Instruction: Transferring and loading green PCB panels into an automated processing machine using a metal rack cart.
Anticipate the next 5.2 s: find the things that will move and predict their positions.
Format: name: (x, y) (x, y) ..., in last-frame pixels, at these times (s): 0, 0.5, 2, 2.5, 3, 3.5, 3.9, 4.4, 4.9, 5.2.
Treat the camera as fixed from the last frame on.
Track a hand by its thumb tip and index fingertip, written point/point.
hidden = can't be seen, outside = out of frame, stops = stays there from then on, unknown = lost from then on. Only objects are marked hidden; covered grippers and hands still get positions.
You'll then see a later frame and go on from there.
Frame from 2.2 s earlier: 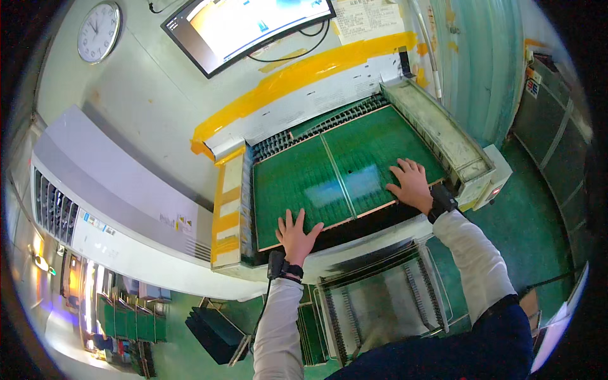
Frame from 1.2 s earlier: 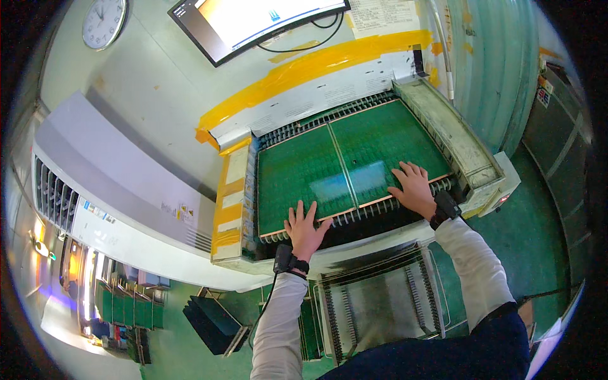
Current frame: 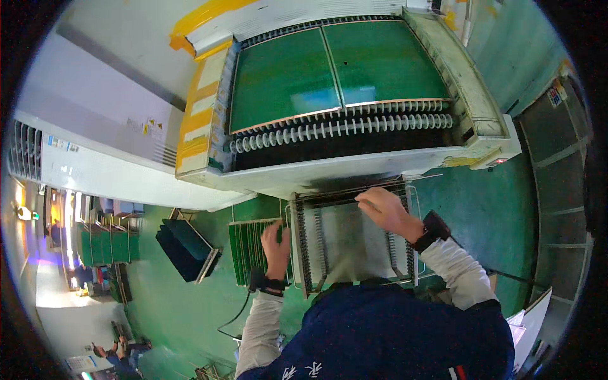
green PCB panel: hidden hidden (328, 190) (326, 186) (297, 186) (288, 180) (284, 172) (280, 159) (281, 143) (282, 136)
green PCB panel: hidden hidden (326, 200) (327, 188) (299, 186) (381, 158) (403, 162) (405, 151) (404, 134) (403, 130)
left hand: (288, 232)/(281, 223) (310, 274)/(297, 261) (320, 256)/(309, 246) (302, 266)/(315, 260) (269, 265)/(280, 248) (272, 248)/(279, 236) (274, 239)/(278, 230) (263, 229)/(265, 218) (255, 210)/(258, 206) (258, 202)/(261, 198)
right hand: (364, 207)/(361, 200) (357, 211)/(353, 202) (390, 190)/(400, 188) (389, 183)/(381, 182) (356, 169)/(349, 170) (445, 169)/(434, 166) (412, 236)/(400, 236) (415, 209)/(406, 207) (420, 187)/(413, 191) (418, 184)/(411, 188)

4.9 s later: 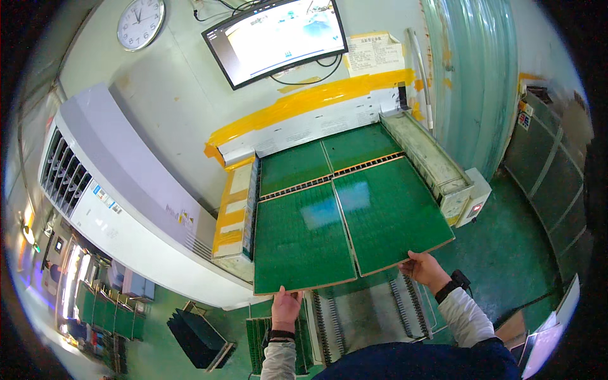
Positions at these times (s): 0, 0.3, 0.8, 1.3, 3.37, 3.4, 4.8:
green PCB panel: (301, 237) (301, 231) (302, 226) (302, 224) (302, 213) (302, 213) (300, 206)
green PCB panel: (391, 216) (390, 213) (389, 208) (389, 205) (383, 190) (383, 191) (380, 182)
left hand: (281, 289)/(284, 286) (284, 282)/(286, 279) (283, 279)/(285, 275) (283, 274)/(285, 271) (289, 267)/(294, 265) (291, 268)/(296, 267) (302, 280)/(295, 272)
right hand: (412, 252)/(407, 256) (409, 250)/(405, 254) (406, 245)/(402, 246) (406, 241)/(402, 244) (395, 230)/(392, 240) (393, 231)/(390, 241) (376, 216)/(379, 198)

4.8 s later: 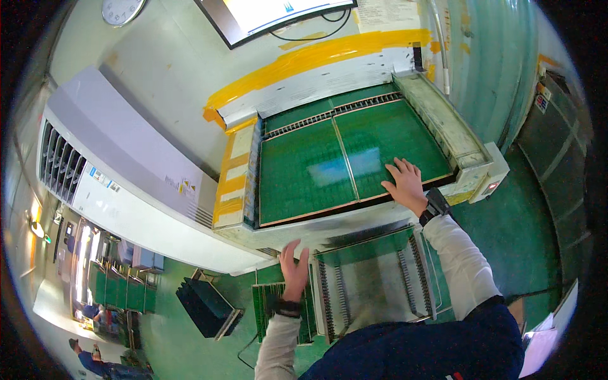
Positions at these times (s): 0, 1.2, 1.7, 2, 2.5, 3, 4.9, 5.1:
green PCB panel: (304, 171) (303, 161) (304, 162) (290, 152) stops
green PCB panel: (391, 147) (386, 138) (387, 138) (364, 129) stops
left hand: (306, 252)/(299, 243) (327, 210)/(314, 193) (329, 217)/(316, 200) (306, 251)/(297, 241) (331, 316)/(321, 308) (338, 316)/(326, 306) (316, 314)/(319, 308) (317, 312)/(321, 305)
right hand: (386, 184)/(390, 165) (383, 174)/(387, 157) (383, 173)/(387, 157) (372, 197)/(372, 186) (368, 250)/(367, 240) (378, 240)/(378, 234) (402, 247)/(397, 246) (410, 244)/(400, 249)

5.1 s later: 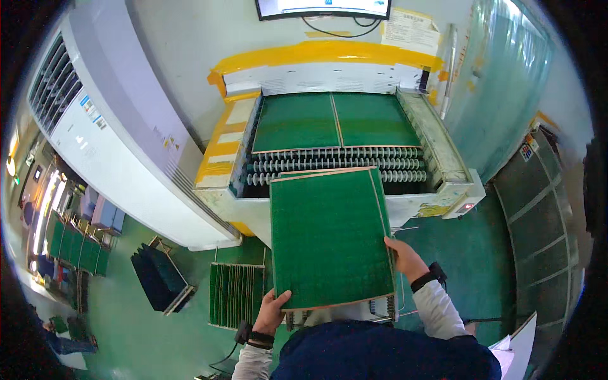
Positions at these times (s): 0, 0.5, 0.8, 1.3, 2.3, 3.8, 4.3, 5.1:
green PCB panel: (330, 240) (338, 232) (334, 231) (310, 218) (295, 199) (292, 181) (293, 179) (291, 174)
green PCB panel: (337, 236) (345, 227) (350, 218) (378, 205) (389, 193) (389, 179) (388, 178) (386, 171)
left hand: (288, 293)/(292, 287) (295, 280)/(299, 274) (289, 278)/(292, 273) (265, 263)/(267, 260) (247, 253)/(250, 248) (242, 226)/(248, 223) (241, 222)/(247, 219) (240, 218)/(245, 217)
right hand: (387, 240)/(376, 244) (399, 257)/(385, 260) (406, 248)/(393, 250) (429, 237)/(417, 238) (414, 237)/(409, 236) (414, 219)/(409, 217) (414, 217)/(408, 217) (411, 209)/(406, 210)

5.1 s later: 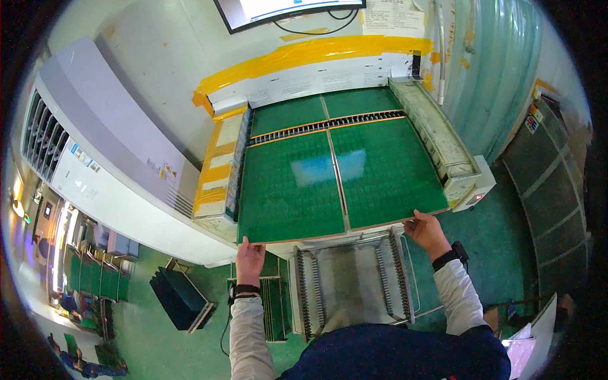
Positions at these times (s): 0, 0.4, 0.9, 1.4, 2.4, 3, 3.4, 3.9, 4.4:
green PCB panel: (290, 187) (288, 186) (291, 182) (291, 178) (285, 170) stops
green PCB panel: (388, 172) (386, 169) (386, 165) (385, 162) (380, 153) (374, 145) (366, 151) stops
left hand: (243, 240)/(248, 238) (244, 237)/(247, 240) (245, 235)/(250, 234) (244, 236)/(251, 230) (301, 309)/(305, 306) (301, 321)/(303, 319) (301, 325)/(295, 323) (305, 310)/(294, 307) (311, 304)/(299, 301)
right hand: (418, 210)/(412, 212) (416, 207)/(411, 209) (416, 204)/(414, 211) (415, 201)/(408, 206) (362, 185)/(366, 165) (363, 177)/(365, 158) (358, 194)/(356, 185) (387, 323)/(395, 327) (380, 326)/(384, 336)

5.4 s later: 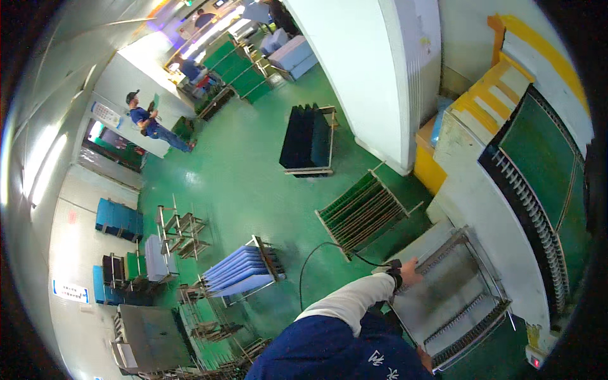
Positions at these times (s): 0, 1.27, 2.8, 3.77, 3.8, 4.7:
slotted metal rack: (451, 299) (432, 310) (439, 300) (438, 301) (438, 302) (278, 292)
left hand: (422, 278)/(417, 262) (391, 297)/(380, 291) (397, 296)/(389, 288) (403, 285)/(396, 287) (402, 285)/(396, 287) (252, 322)/(258, 324)
right hand: (413, 347)/(413, 351) (478, 279)/(482, 284) (489, 273)/(489, 273) (478, 301)/(475, 305) (476, 299)/(472, 304) (337, 253)/(341, 266)

